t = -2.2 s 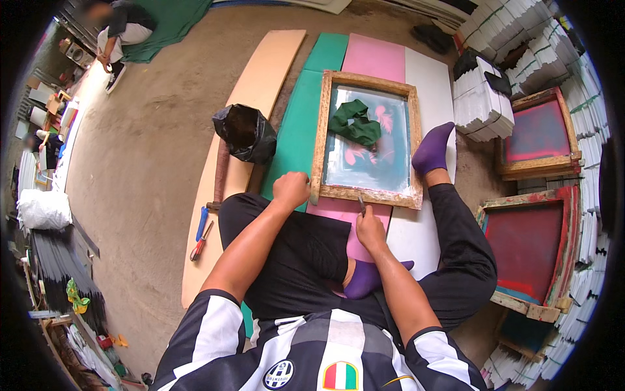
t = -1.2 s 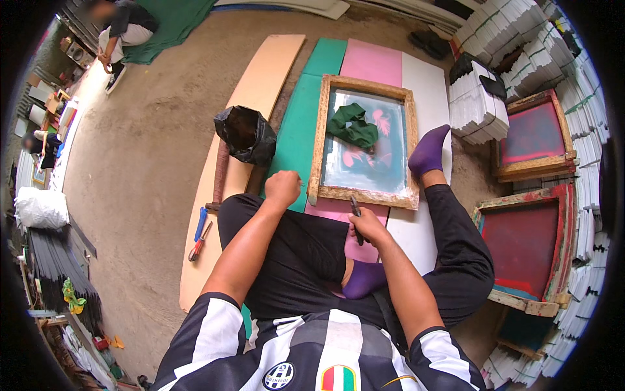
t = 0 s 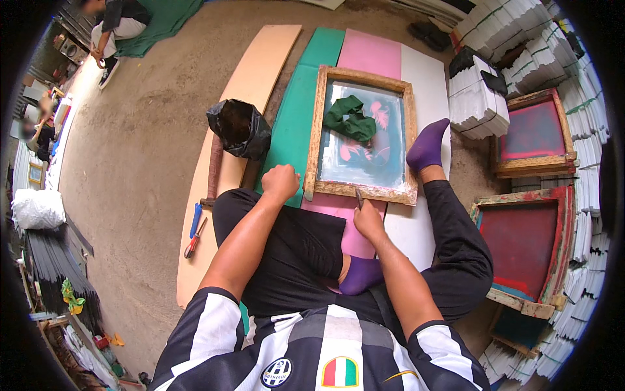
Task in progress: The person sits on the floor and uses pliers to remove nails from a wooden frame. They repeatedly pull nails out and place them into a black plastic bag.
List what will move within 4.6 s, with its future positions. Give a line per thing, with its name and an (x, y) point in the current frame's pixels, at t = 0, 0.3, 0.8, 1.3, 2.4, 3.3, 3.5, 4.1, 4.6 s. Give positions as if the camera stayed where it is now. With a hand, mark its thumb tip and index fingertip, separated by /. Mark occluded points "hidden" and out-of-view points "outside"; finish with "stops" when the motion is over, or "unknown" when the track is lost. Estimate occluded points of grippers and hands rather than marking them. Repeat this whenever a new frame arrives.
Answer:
black-handled pliers: (360, 201) (352, 204) (329, 204) (359, 211) (363, 202) (316, 196) (305, 198) (303, 197) (359, 212)
left hand: (298, 176)/(288, 179) (312, 181)/(310, 177) (316, 191)/(317, 189) (290, 177)/(281, 177) (298, 178)/(289, 181) (308, 186)/(308, 180) (295, 174)/(292, 176) (285, 165)/(283, 172) (311, 188)/(309, 170)
right hand: (358, 208)/(362, 209) (348, 208)/(353, 208) (324, 213)/(328, 210) (354, 209)/(353, 207) (357, 205)/(359, 213) (313, 203)/(317, 206) (297, 199)/(301, 200) (297, 195)/(297, 196) (353, 209)/(356, 211)

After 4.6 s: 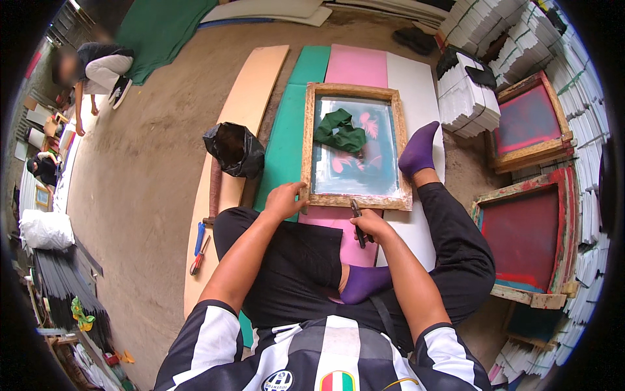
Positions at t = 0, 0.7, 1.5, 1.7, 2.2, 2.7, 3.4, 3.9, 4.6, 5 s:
black-handled pliers: (357, 222) (366, 215) (354, 209) (346, 215) (317, 214) (302, 215) (313, 222) (369, 218) (370, 216) (374, 212)
left hand: (307, 202)/(304, 185) (310, 202)/(307, 185) (307, 203)/(304, 186) (319, 202)/(314, 192) (307, 202)/(308, 207) (292, 203)/(290, 209) (278, 196)/(268, 201) (322, 205)/(318, 185) (349, 224)/(352, 197) (350, 227)/(351, 200)
right hand: (351, 220)/(354, 221) (356, 214)/(361, 219) (353, 215)/(357, 217) (344, 221)/(348, 221) (319, 223)/(324, 219) (300, 224)/(298, 205) (308, 229)/(312, 230) (361, 220)/(367, 224) (365, 219)/(370, 222) (371, 214)/(377, 217)

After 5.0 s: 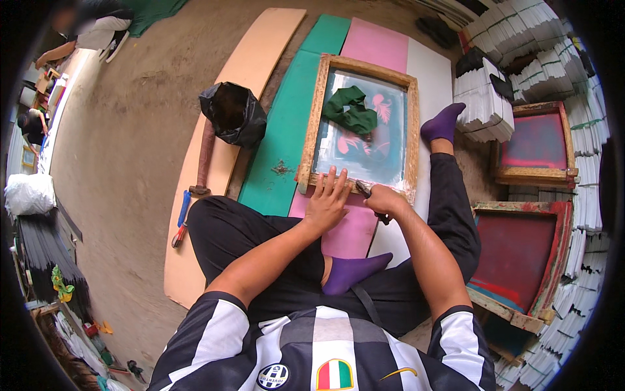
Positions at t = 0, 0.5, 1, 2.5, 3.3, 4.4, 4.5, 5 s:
black-handled pliers: (372, 200) (372, 197) (362, 197) (343, 211) (342, 203) (322, 209) (321, 210) (349, 209)
left hand: (346, 212)/(351, 184) (351, 209)/(353, 184) (349, 205)/(351, 186) (297, 175)/(289, 177) (302, 179)/(295, 180) (308, 190)/(309, 189) (307, 188)/(307, 189) (285, 171)/(275, 173)
right hand: (370, 201)/(375, 206) (372, 200)/(375, 206) (357, 205)/(364, 201) (336, 211)/(337, 208) (337, 208)/(339, 209) (315, 220)/(312, 208) (314, 220)/(310, 207) (340, 211)/(343, 206)

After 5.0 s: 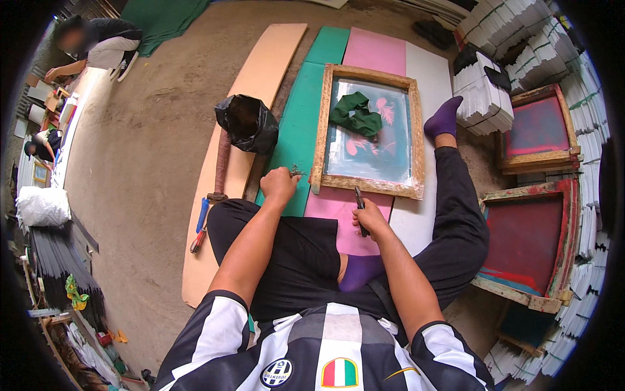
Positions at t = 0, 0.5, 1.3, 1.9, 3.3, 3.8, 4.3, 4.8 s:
black-handled pliers: (361, 208) (358, 203) (357, 204) (333, 207) (356, 198) (338, 204) (329, 205) (350, 207)
left hand: (298, 176)/(289, 179) (315, 179)/(308, 182) (314, 182)/(307, 183) (319, 188)/(319, 188) (317, 185)/(310, 179) (324, 190)/(325, 184) (316, 185)/(316, 184) (301, 176)/(297, 175)
right hand: (353, 211)/(355, 206) (353, 209)/(355, 206) (350, 207)/(351, 205) (325, 211)/(326, 209) (356, 205)/(356, 198) (331, 210)/(329, 204) (323, 210)/(319, 202) (342, 207)/(343, 208)

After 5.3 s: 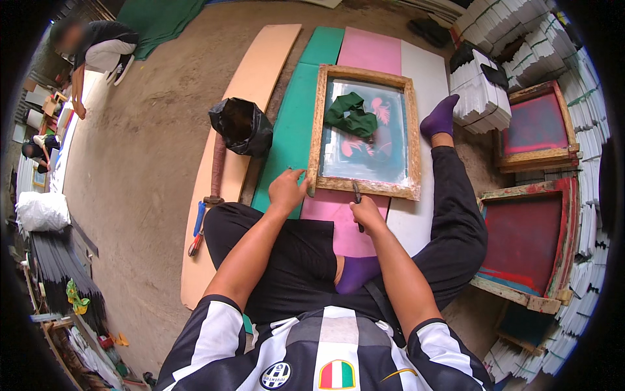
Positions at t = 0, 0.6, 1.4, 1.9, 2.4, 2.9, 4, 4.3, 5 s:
black-handled pliers: (358, 201) (354, 198) (329, 202) (320, 205) (354, 205) (363, 203) (351, 200) (328, 204) (333, 210)
left hand: (309, 180)/(301, 173) (314, 186)/(307, 173) (315, 190)/(319, 183) (296, 179)/(292, 179) (307, 179)/(297, 170) (315, 189)/(308, 171) (315, 189)/(314, 174) (315, 192)/(319, 187) (294, 179)/(287, 181)
right hand: (351, 203)/(355, 209) (350, 202)/(352, 205) (321, 208)/(322, 208) (312, 203)/(311, 202) (346, 201)/(346, 204) (354, 197)/(359, 204) (343, 205)/(349, 206) (323, 210)/(331, 213) (325, 206)/(326, 209)

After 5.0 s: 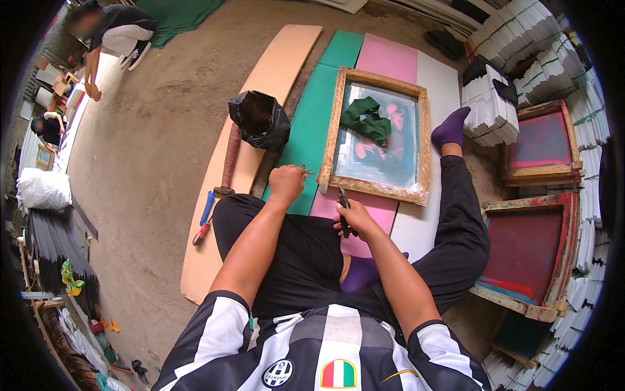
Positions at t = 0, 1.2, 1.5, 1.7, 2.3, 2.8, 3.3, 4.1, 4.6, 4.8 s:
black-handled pliers: (344, 209) (358, 200) (357, 209) (344, 208) (351, 210) (357, 207) (358, 200) (336, 208) (355, 209) (361, 209)
left hand: (308, 175)/(300, 177) (327, 188)/(320, 182) (325, 188)/(319, 181) (331, 191)/(331, 185) (307, 175)/(303, 175) (320, 178)/(314, 175) (328, 187)/(322, 180) (322, 189)/(324, 188) (307, 174)/(303, 175) (305, 175)/(298, 176)
right hand: (336, 205)/(337, 208) (351, 205)/(355, 207) (347, 205)/(345, 208) (335, 208)/(334, 210) (344, 203)/(343, 205) (348, 201)/(351, 207) (352, 204)/(356, 205) (329, 216)/(326, 207) (349, 211)/(349, 206) (354, 209)/(355, 208)

